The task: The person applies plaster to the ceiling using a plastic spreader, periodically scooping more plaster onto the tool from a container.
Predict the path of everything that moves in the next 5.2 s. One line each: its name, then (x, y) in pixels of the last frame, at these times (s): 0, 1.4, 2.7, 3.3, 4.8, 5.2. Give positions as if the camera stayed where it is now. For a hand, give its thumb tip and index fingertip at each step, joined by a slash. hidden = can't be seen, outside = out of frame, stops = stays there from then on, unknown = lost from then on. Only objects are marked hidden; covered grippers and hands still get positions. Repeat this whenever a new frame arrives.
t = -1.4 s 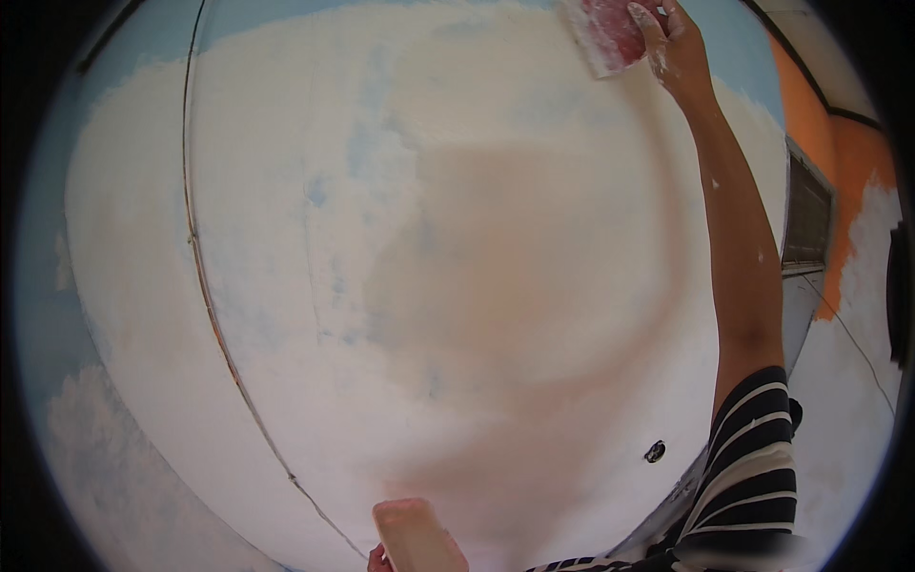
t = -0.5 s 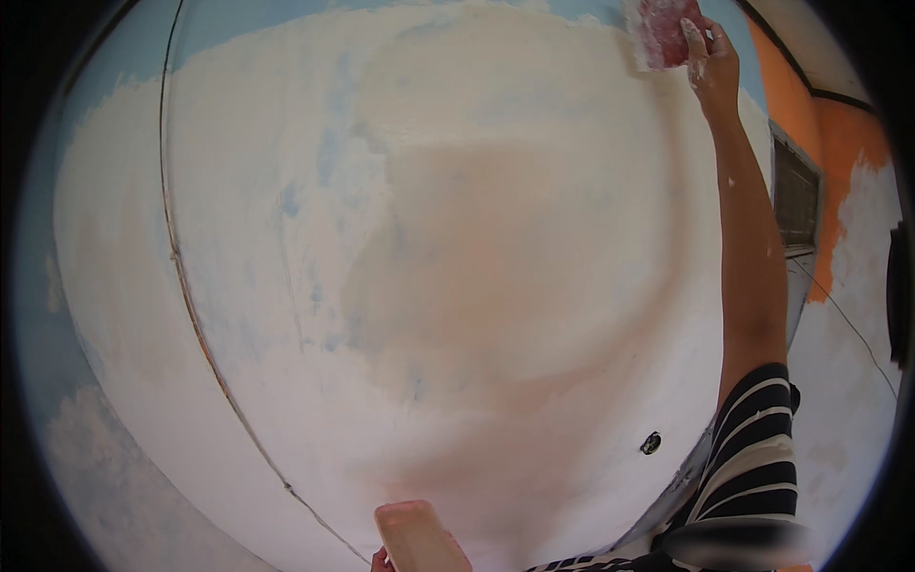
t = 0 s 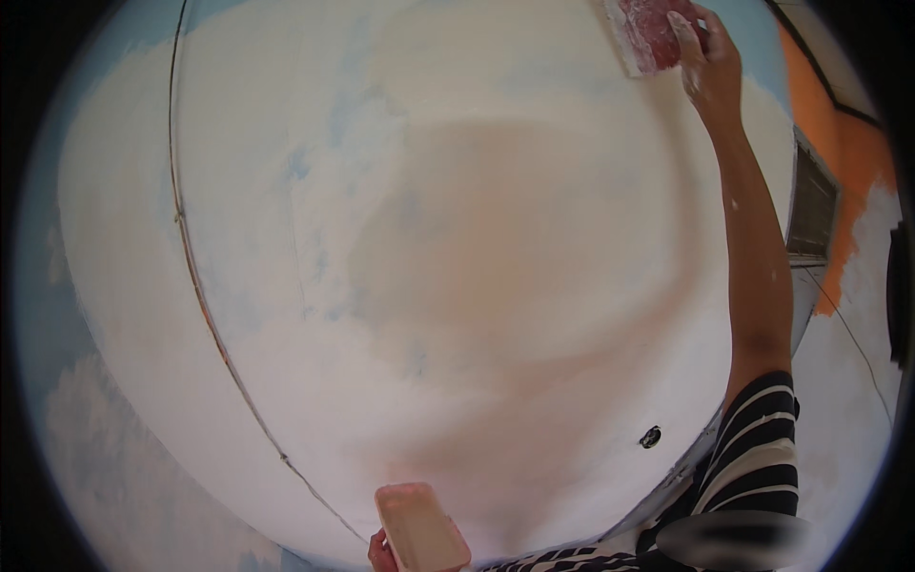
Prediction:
red plastic spreader: (650, 31) (579, 306) (496, 301) (448, 259) (442, 461) (393, 502)
pink rectangular plaster container: (420, 531) (427, 510) (429, 514) (404, 520) (389, 515) (359, 526)
left hand: (380, 529)/(401, 516) (388, 513)/(413, 501) (386, 519)/(407, 499) (365, 525)/(385, 506) (346, 517)/(360, 501) (328, 538)/(337, 515)
right hand: (661, 25)/(660, 13) (609, 284)/(588, 256) (524, 285)/(504, 267) (483, 240)/(477, 221) (466, 461)/(458, 448) (408, 489)/(404, 483)

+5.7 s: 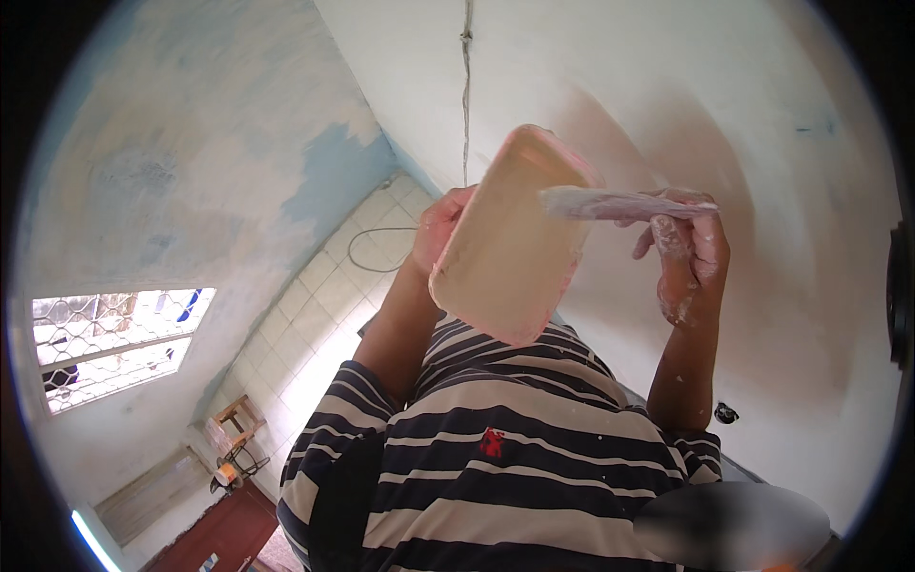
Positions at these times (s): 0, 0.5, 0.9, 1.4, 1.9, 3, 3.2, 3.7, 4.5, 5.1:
red plastic spreader: (618, 204) (507, 245) (527, 201) (560, 191) (585, 184) (502, 248) (503, 243) (506, 244) (531, 236) (883, 320)
pink rectangular plaster container: (512, 236) (515, 287) (505, 289) (509, 278) (496, 192) (485, 225) (487, 223) (498, 234) (506, 218) (532, 228)
left hand: (456, 197)/(490, 193) (497, 215)/(522, 219) (477, 235)/(506, 227) (489, 205)/(512, 211) (435, 169)/(480, 161) (442, 183)/(477, 180) (441, 185)/(473, 181) (458, 189)/(497, 191) (470, 177)/(499, 180) (510, 191)/(573, 190)
right hand: (655, 216)/(653, 195) (560, 231)/(543, 206) (578, 192)/(567, 163) (612, 180)/(609, 151) (629, 220)/(651, 197) (548, 273)/(531, 256) (545, 274)/(527, 254) (553, 272)/(537, 252) (572, 277)/(562, 251) unknown

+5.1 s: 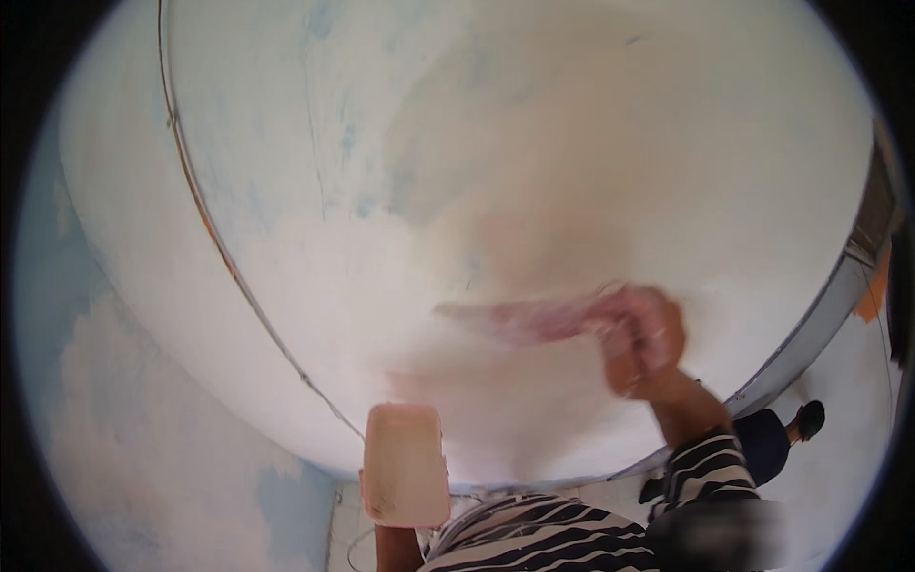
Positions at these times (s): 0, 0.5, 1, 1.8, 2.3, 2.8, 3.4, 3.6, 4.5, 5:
red plastic spreader: (529, 319) (507, 194) (532, 199) (642, 160) (605, 120) (517, 90) (431, 277) outside (595, 233) (535, 263)
pink rectangular plaster container: (405, 465) (430, 449) (414, 454) (407, 457) (406, 457) (407, 459) (417, 451) (418, 449) (419, 454) (429, 450)
left hand: (374, 457)/(410, 428) (383, 451)/(421, 423) (366, 465)/(391, 440) (363, 460)/(392, 436) (367, 461)/(393, 437) (370, 465)/(394, 439) (375, 459)/(403, 433) (376, 458)/(404, 432) (382, 456)/(412, 432) (386, 456)/(416, 433)
right hand: (591, 323)/(595, 300) (531, 174)/(510, 144) (549, 148)/(524, 116) (659, 193)/(631, 164) (616, 132)/(599, 91) (564, 96)/(527, 65) (482, 221)/(453, 199) outside (631, 205)/(614, 172) (572, 225)/(559, 216)

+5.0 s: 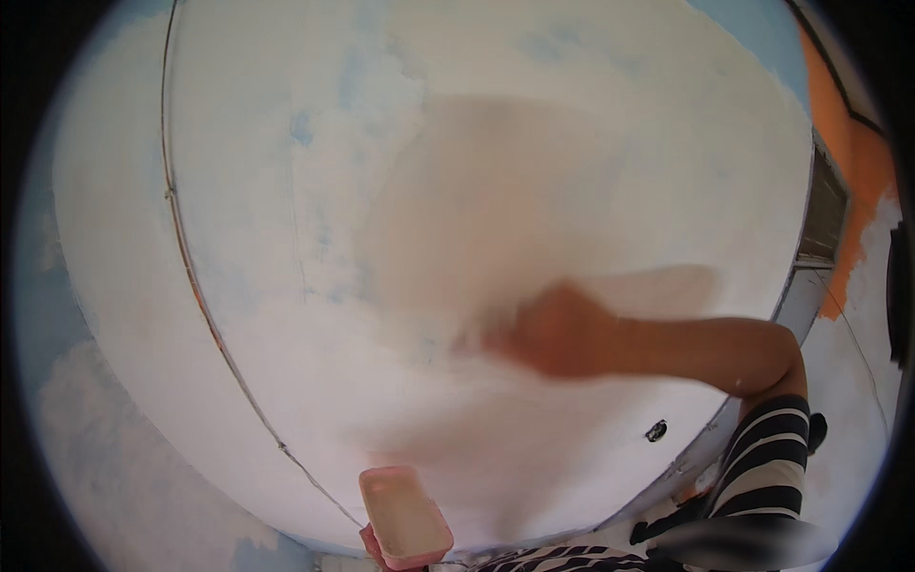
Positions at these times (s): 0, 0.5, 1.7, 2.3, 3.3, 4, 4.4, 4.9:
red plastic spreader: (482, 336) (415, 367) (492, 275) (583, 242) (681, 184) (647, 349) (787, 101) (585, 448)
pink rectangular plaster container: (405, 516) (408, 518) (408, 521) (416, 517) (424, 482) (414, 481) (409, 472) (410, 527)
left hand: (363, 524)/(391, 501) (375, 523)/(402, 501) (377, 523)/(402, 503) (381, 511)/(406, 493) (394, 473)/(416, 457) (399, 460)/(420, 446) (406, 454)/(428, 440) (410, 492)/(430, 476)
right hand: (511, 300)/(500, 293) (453, 317)/(428, 284) (518, 260)/(491, 229) (621, 232)/(575, 217) (729, 165)/(725, 138) (709, 274)/(707, 258) (811, 94)/(811, 85) (605, 448)/(625, 430)

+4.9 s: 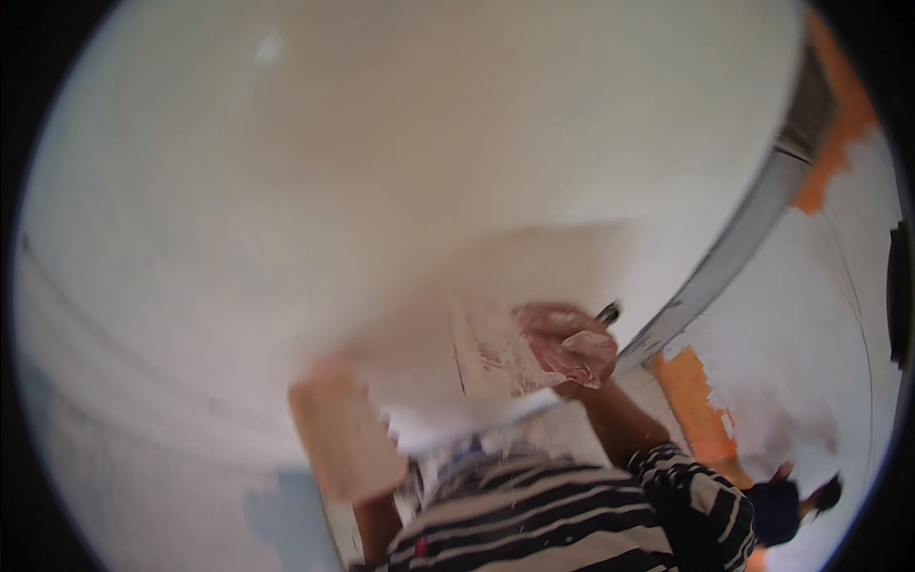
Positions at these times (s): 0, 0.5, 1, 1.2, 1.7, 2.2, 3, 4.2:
red plastic spreader: (510, 352) (543, 371) (491, 425) (491, 425) (482, 414) (477, 415) (506, 402) (479, 413)
pink rectangular plaster container: (347, 433) (432, 416) (455, 432) (461, 430) (459, 421) (459, 421) (483, 405) (459, 410)
left hand: (341, 393)/(359, 370) (389, 457)/(397, 425) (416, 469)/(426, 427) (418, 463)/(433, 419) (415, 446)/(431, 406) (413, 443)/(432, 403) (436, 424)/(457, 385) (420, 424)/(435, 397)
right hand: (541, 350)/(567, 332) (571, 363)/(585, 339) (524, 389)/(527, 389) (518, 394)/(519, 396) (505, 392)/(502, 392) (505, 403)/(501, 394) (530, 387)/(526, 378) (514, 399)/(522, 377)

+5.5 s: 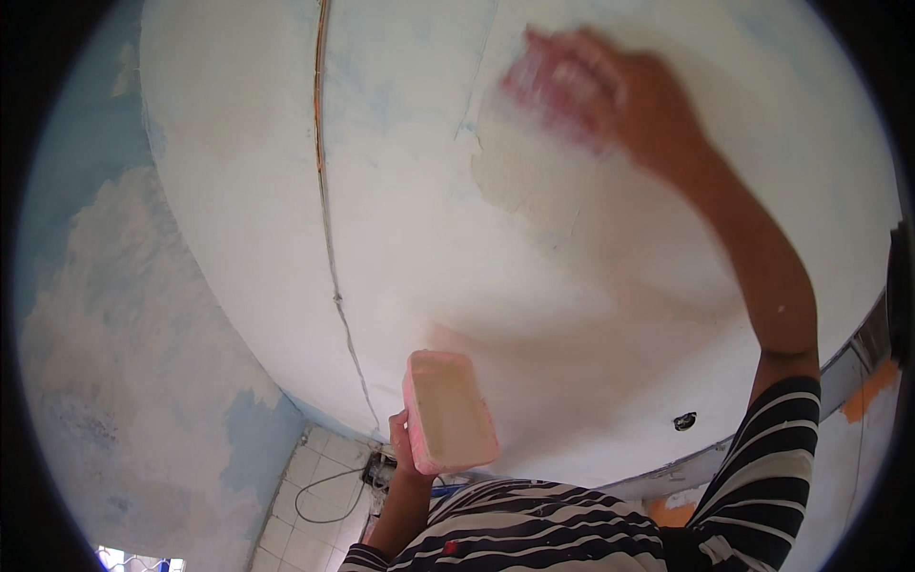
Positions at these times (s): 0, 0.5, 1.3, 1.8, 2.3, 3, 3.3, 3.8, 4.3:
red plastic spreader: (555, 86) (637, 8) (562, 240) (629, 171) (755, 18) (541, 196) outside outside (676, 123)
pink rectangular plaster container: (450, 412) (437, 415) (430, 417) (432, 418) (442, 413) (444, 409) (443, 411) (439, 413) (433, 416)
left hand: (406, 408)/(438, 391) (390, 414)/(423, 393) (388, 413)/(420, 393) (390, 415)/(420, 394) (395, 407)/(427, 386) (399, 406)/(433, 383) (398, 409)/(439, 386) (395, 411)/(431, 391) (392, 411)/(425, 392)
right hand: (573, 70)/(567, 50) outside (603, 223)/(575, 207) (640, 181)/(605, 152) (753, 23)/outside (590, 204)/(555, 175) outside outside (697, 146)/(682, 111)

